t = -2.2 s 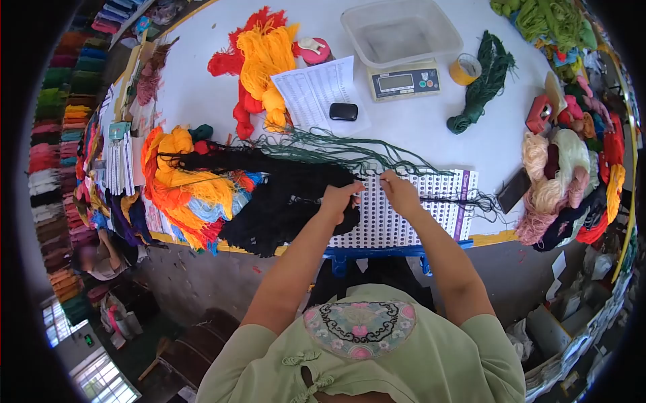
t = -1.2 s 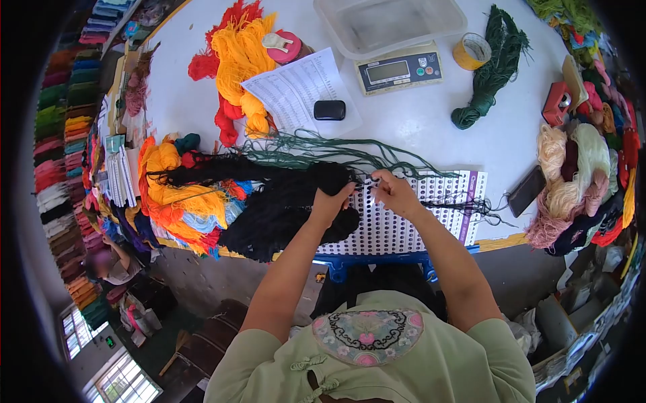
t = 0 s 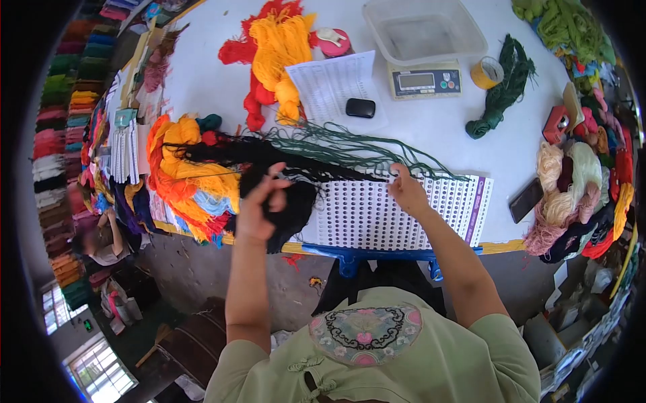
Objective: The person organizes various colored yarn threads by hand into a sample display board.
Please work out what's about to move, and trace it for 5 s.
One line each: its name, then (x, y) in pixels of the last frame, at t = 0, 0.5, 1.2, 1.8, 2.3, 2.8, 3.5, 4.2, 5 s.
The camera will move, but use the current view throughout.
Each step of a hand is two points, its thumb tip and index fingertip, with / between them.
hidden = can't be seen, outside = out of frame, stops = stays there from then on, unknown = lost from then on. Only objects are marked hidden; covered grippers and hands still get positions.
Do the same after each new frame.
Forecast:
black yarn bundle: (283, 201) (228, 280) (204, 314) (202, 311) (205, 310) (221, 280) (287, 213) (317, 198) (321, 194)
black yarn strand: hidden hidden (249, 306) (245, 309) (249, 308) (328, 302) (482, 213) (464, 202) (467, 203)
left hand: (266, 179)/(283, 172) (265, 274)/(295, 248) (217, 312)/(248, 295) (230, 311)/(243, 305) (240, 312)/(247, 302) (229, 272)/(241, 266) (359, 193)/(365, 195) (396, 185)/(394, 189) (402, 191)/(409, 189)
right hand: (390, 187)/(395, 172) (301, 266)/(301, 262) (259, 315)/(258, 311) (255, 318)/(253, 308) (252, 316)/(249, 297) (397, 289)/(391, 283) (435, 188)/(435, 185) (405, 183)/(406, 173) (406, 190)/(403, 172)

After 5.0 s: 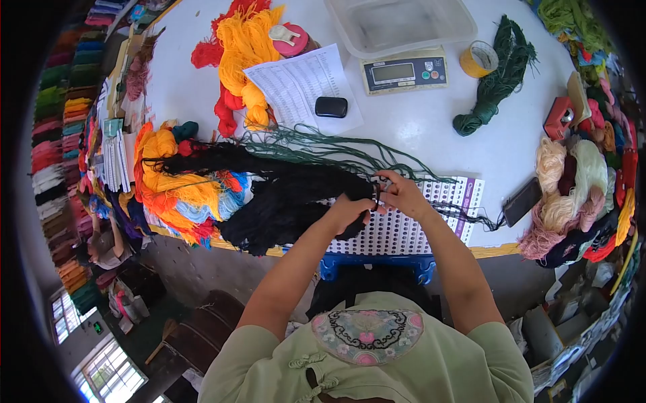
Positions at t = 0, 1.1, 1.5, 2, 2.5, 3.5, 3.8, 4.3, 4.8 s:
black yarn bundle: (288, 207) (239, 264) (210, 308) (201, 320) (194, 331) (195, 341) (202, 339) (219, 330) (228, 309)
black yarn strand: hidden hidden hidden (242, 324) (237, 331) (235, 349) (248, 352) (291, 332) (294, 309)
left hand: (375, 200)/(383, 197) (292, 260)/(305, 239) (233, 307)/(271, 291) (234, 328)/(250, 313) (210, 332)/(238, 331) (214, 353)/(233, 346) (243, 356)/(247, 349) (267, 336)/(286, 328) (264, 296)/(284, 285)
right hand: (382, 196)/(379, 176) (310, 258)/(312, 251) (276, 310)/(277, 303) (256, 336)/(256, 333) (255, 335)/(253, 327) (245, 352)/(238, 339) (257, 361)/(249, 345) (299, 338)/(300, 328) (306, 333)/(306, 324)

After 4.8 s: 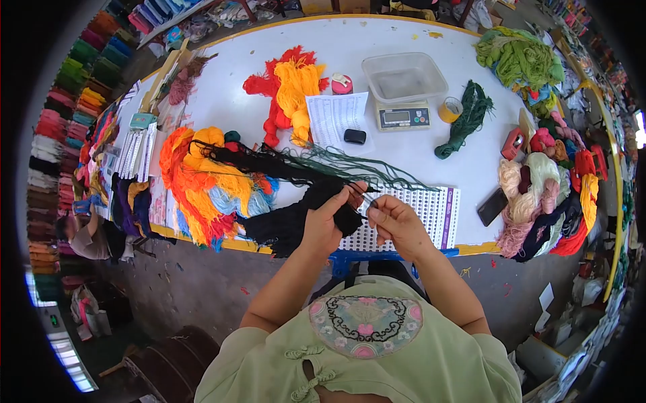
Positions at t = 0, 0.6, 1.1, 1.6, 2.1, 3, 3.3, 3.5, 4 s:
black yarn bundle: (298, 217) (294, 218) (325, 201) (332, 197) (335, 194) (331, 190) (329, 187) (324, 185) (291, 229)
black yarn strand: (363, 196) (468, 226) (450, 210) (449, 207) (448, 206) (375, 176) (362, 184) hidden hidden
left hand: (342, 189)/(355, 186) (232, 193)/(244, 190) (383, 187)/(383, 191) (388, 192)/(386, 199) (381, 187)/(381, 191) (300, 154)/(300, 160) (319, 163)/(325, 164) (342, 175)/(356, 166) (334, 213)/(350, 206)
right hand: (372, 212)/(369, 213) (540, 226)/(538, 224) (397, 190)/(398, 188) (397, 191)/(399, 181) (397, 192)/(395, 185) (396, 185)/(395, 187) (394, 191)/(396, 182) (380, 193)/(381, 183) (356, 220)/(357, 221)

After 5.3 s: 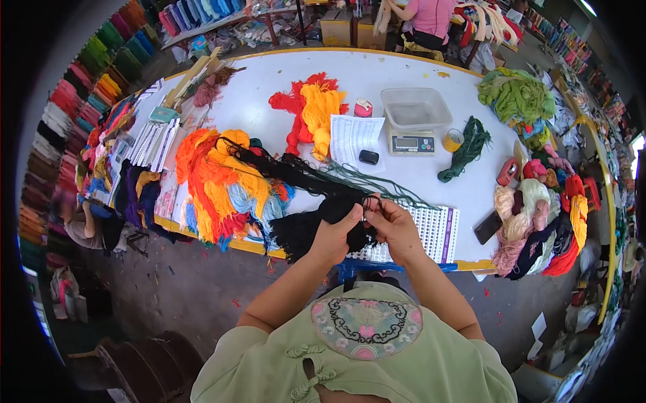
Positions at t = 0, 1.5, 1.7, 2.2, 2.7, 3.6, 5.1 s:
black yarn bundle: (313, 224) (340, 205) (343, 207) (352, 203) (353, 201) (340, 194) (327, 214)
black yarn strand: (371, 204) (461, 220) (450, 221) (452, 220) (453, 221) (379, 199) hidden
left hand: (357, 205)/(370, 199) (389, 200)/(390, 203) (400, 205)/(398, 210) (404, 207)/(401, 210) (400, 201)/(399, 203) (320, 161)/(326, 164) (365, 195)/(382, 195)
right hand: (369, 211)/(368, 208) (424, 206)/(424, 206) (407, 206)/(409, 205) (409, 206)/(411, 200) (409, 206)/(407, 202) (406, 203)/(407, 204) (378, 210)/(372, 202)

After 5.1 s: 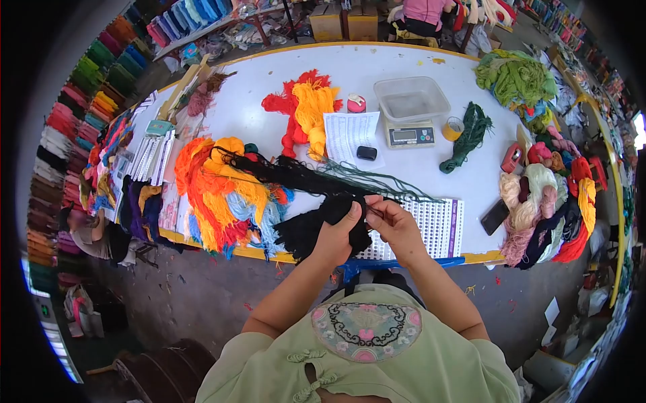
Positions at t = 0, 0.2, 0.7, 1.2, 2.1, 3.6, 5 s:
black yarn bundle: (318, 224) (318, 223) (321, 223) (321, 223) (328, 204) (365, 190) (349, 197)
black yarn strand: hidden hidden (379, 203) (383, 202) (492, 228) (464, 211) hidden
left hand: (356, 201)/(375, 199) (356, 200)/(375, 198) (364, 200)/(378, 196) (368, 202)/(376, 197) (362, 196)/(367, 196) (414, 194)/(414, 197) (387, 190)/(395, 185)
right hand: (372, 215)/(366, 207) (374, 215)/(368, 206) (379, 208)/(377, 206) (385, 206)/(381, 203) (471, 208)/(469, 208) (417, 203)/(415, 196) (394, 204)/(394, 200)

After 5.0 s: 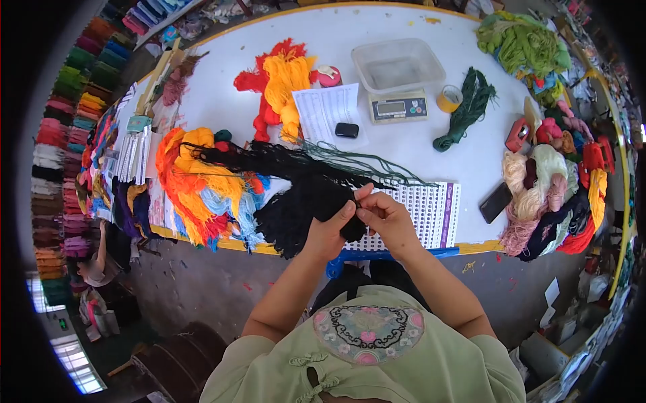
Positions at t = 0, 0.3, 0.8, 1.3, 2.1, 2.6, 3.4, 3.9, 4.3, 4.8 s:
black yarn bundle: (303, 210) (280, 237) (263, 257) (269, 266) (306, 238) (342, 213) (336, 194) (339, 190) (347, 186) (344, 192)
black yarn strand: hidden (337, 224) (327, 245) (335, 251) (389, 220) (442, 204) (466, 203) (459, 202) (463, 199) (468, 202)
small threading hook: hidden hidden hidden hidden (383, 231) hidden hidden (413, 203) (411, 197) hidden
left hand: (348, 200)/(363, 189) (330, 227)/(343, 217) (309, 246)/(324, 237) (313, 252)/(334, 243) (372, 220)/(384, 213) (329, 192)/(339, 196) (400, 183)/(398, 187) (405, 186)/(403, 189) (397, 179)/(396, 179) (408, 194)/(405, 196)
right hand: (361, 213)/(362, 208) (348, 236)/(348, 233) (339, 251)/(337, 252) (334, 261)/(335, 256) (398, 228)/(394, 232) (498, 186)/(493, 187) (422, 169)/(421, 170) (413, 186)/(414, 182) (413, 188)/(411, 183) (413, 191)/(409, 182)

